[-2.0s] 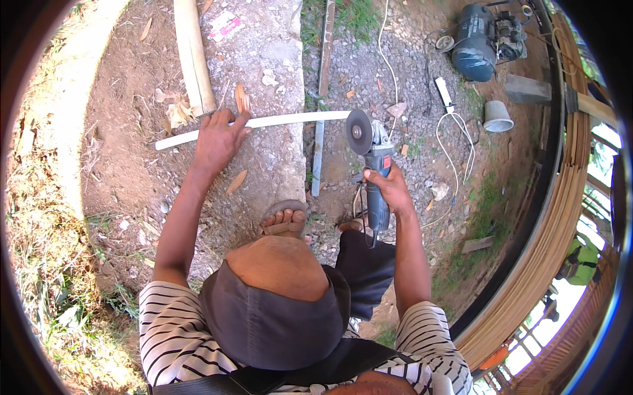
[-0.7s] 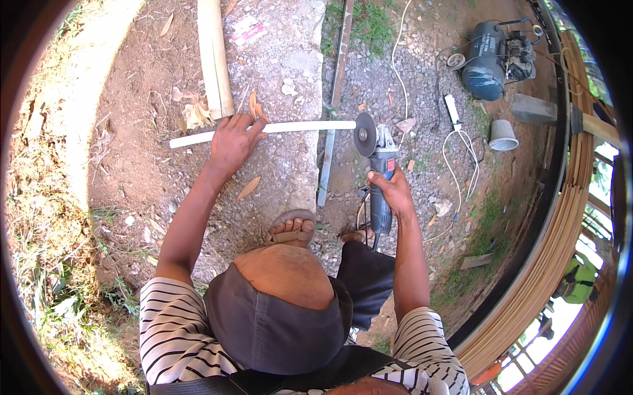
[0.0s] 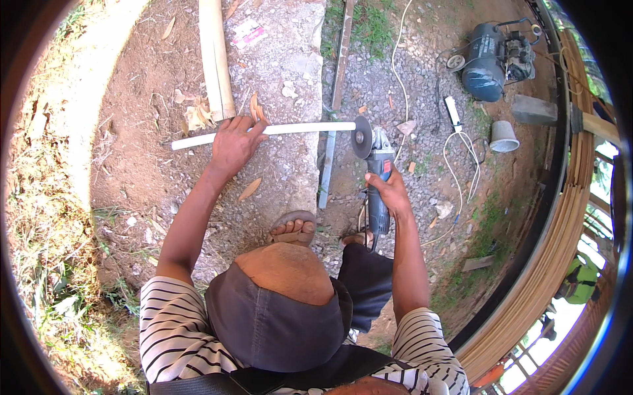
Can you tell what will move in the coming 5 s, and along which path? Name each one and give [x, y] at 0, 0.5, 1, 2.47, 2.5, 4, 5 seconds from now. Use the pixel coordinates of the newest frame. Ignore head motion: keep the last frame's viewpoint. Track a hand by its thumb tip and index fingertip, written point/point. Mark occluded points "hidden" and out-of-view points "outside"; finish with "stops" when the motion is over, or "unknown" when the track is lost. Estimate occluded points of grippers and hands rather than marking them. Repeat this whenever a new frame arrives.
white plastic pipe: [264, 130] [265, 130] [280, 137] [297, 112] [299, 110] [315, 95] [318, 94]
blue-gray angle grinder: [378, 172] [375, 179] [398, 198] [392, 203] [391, 204] [368, 219] [367, 219]
left hand: [265, 137]/[265, 121] [263, 137]/[264, 122] [283, 148]/[293, 138] [290, 51]/[272, 44] [291, 48]/[274, 43] [299, 25]/[308, 28] [302, 24]/[309, 28]
right hand: [367, 176]/[373, 167] [363, 182]/[371, 172] [389, 199]/[391, 196] [380, 209]/[385, 200] [380, 210]/[385, 200] [356, 228]/[363, 214] [354, 225]/[363, 210]

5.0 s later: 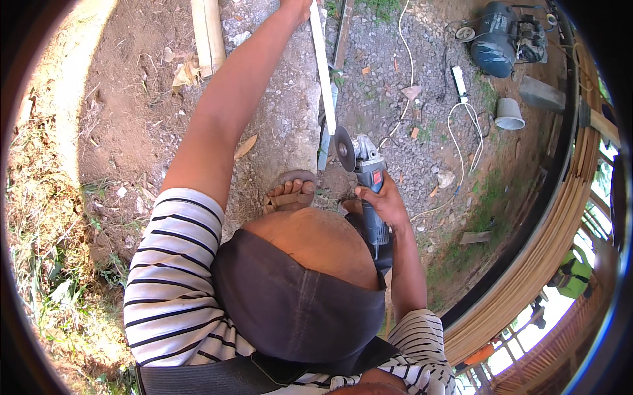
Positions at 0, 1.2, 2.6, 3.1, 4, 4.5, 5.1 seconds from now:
blue-gray angle grinder: [371, 182] [371, 181] [371, 170] [370, 164] [369, 155] [369, 149] [368, 141]
right hand: [357, 187]/[367, 172] [358, 187]/[366, 169] [358, 179]/[367, 162] [355, 171]/[366, 155] [356, 162]/[365, 146] [355, 156]/[362, 144] [354, 148]/[362, 136]

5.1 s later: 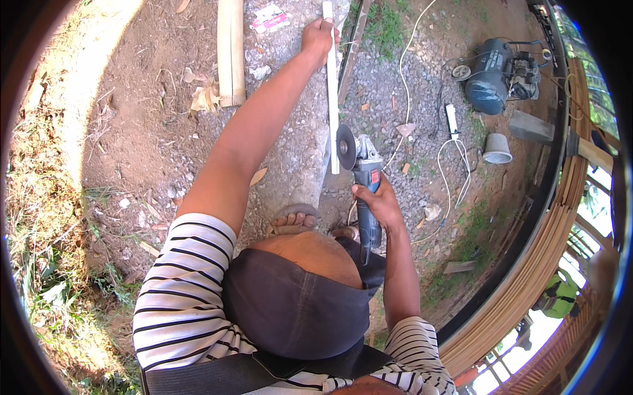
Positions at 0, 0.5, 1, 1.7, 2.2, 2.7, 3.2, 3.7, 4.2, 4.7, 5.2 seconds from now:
blue-gray angle grinder: [367, 181] [367, 175] [369, 169] [369, 160] [368, 154] [368, 146] [368, 138] [369, 130] [369, 122] [369, 114] [369, 107]
right hand: [354, 186]/[361, 175] [354, 181]/[361, 172] [355, 174]/[362, 165] [356, 166]/[362, 158] [354, 159]/[361, 151] [355, 151]/[361, 144] [355, 142]/[360, 137] [355, 134]/[360, 128] [355, 128]/[360, 120] [355, 119]/[360, 114] [355, 113]/[359, 106]

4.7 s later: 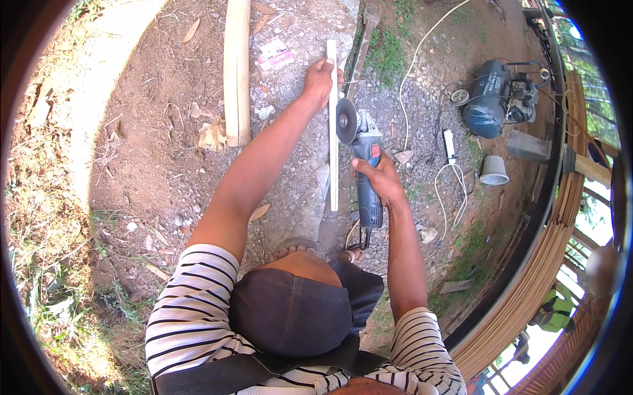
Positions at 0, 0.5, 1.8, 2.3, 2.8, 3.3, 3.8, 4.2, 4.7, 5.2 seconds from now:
blue-gray angle grinder: [368, 155] [368, 149] [368, 128] [369, 119] [368, 112] [369, 106] [397, 126] [404, 211] [412, 249] [408, 249]
right hand: [354, 160]/[360, 154] [355, 154]/[359, 147] [356, 132]/[359, 128] [355, 124]/[358, 122] [356, 117]/[358, 117] [357, 110]/[359, 109] [388, 128]/[385, 128] [398, 215]/[394, 209] [408, 250]/[403, 246] [404, 251]/[402, 245]

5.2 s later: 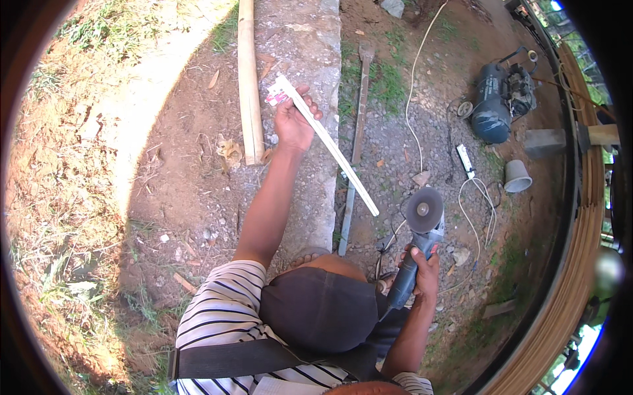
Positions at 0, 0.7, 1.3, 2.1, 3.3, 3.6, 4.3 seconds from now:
white plastic pipe: [331, 144] [341, 164] stops
blue-gray angle grinder: [419, 246] [409, 243] [392, 193] [372, 156] [370, 152] stops
left hand: [289, 97]/[305, 88] [313, 109]/[327, 106] [328, 113]/[335, 112] stops
right hand: [414, 247]/[413, 244] [404, 245]/[402, 243] [382, 198]/[386, 194] [361, 162]/[365, 158] [358, 158]/[363, 152] stops

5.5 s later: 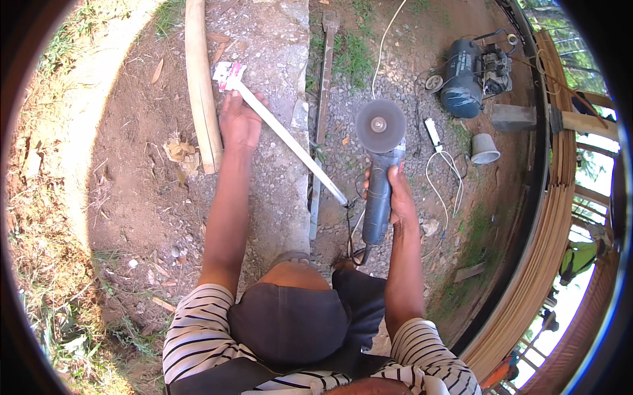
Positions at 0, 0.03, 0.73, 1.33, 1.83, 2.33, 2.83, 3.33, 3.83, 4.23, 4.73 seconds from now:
white plastic pipe: [291, 141] [287, 140] [166, 179] [127, 237] [145, 180] [163, 166] [199, 158] [262, 193] [434, 274] [537, 336] [546, 327]
blue-gray angle grinder: [381, 169] [388, 175] [357, 222] [290, 204] [287, 179] [284, 183] [291, 169] [290, 172] [405, 241] stops
left hand: [237, 92]/[245, 88] [226, 94]/[235, 89] [75, 214]/[94, 207] [74, 316]/[86, 302] [67, 295]/[77, 276] [67, 273]/[81, 251] [68, 248]/[85, 238] [68, 263]/[94, 265] outside [571, 335]/[554, 335] unknown
right hand: [394, 164]/[374, 165] [403, 169]/[378, 169] [363, 207]/[334, 201] [298, 184]/[275, 185] [293, 165]/[271, 170] [293, 189]/[276, 196] [286, 211]/[301, 192] [279, 206]/[300, 185] [381, 249]/[395, 210] [528, 335]/[530, 311] [515, 331]/[514, 322]

